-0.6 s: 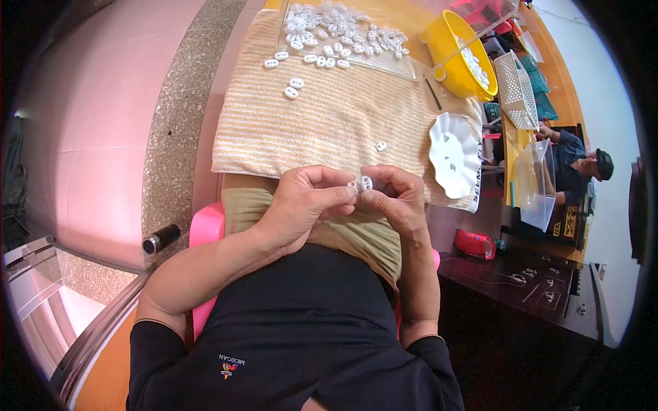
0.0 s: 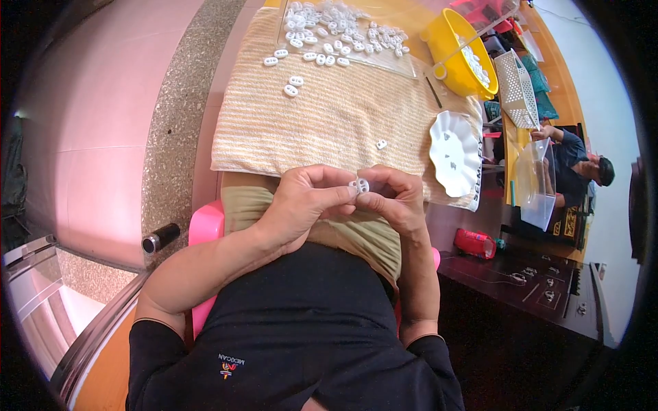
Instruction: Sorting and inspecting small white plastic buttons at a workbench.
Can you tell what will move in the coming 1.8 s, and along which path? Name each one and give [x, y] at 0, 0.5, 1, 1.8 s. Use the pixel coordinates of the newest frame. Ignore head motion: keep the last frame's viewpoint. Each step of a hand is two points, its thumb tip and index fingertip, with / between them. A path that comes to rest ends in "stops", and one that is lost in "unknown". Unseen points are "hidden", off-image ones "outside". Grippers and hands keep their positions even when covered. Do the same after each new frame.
small white plastic button: [354, 187] [355, 188] [358, 192] [363, 200]
small white plastic button: [363, 185] [363, 187] [364, 189] [369, 199]
right hand: [359, 199]/[358, 177] [359, 201]/[359, 179] [360, 200]/[358, 180] [363, 214]/[361, 190]

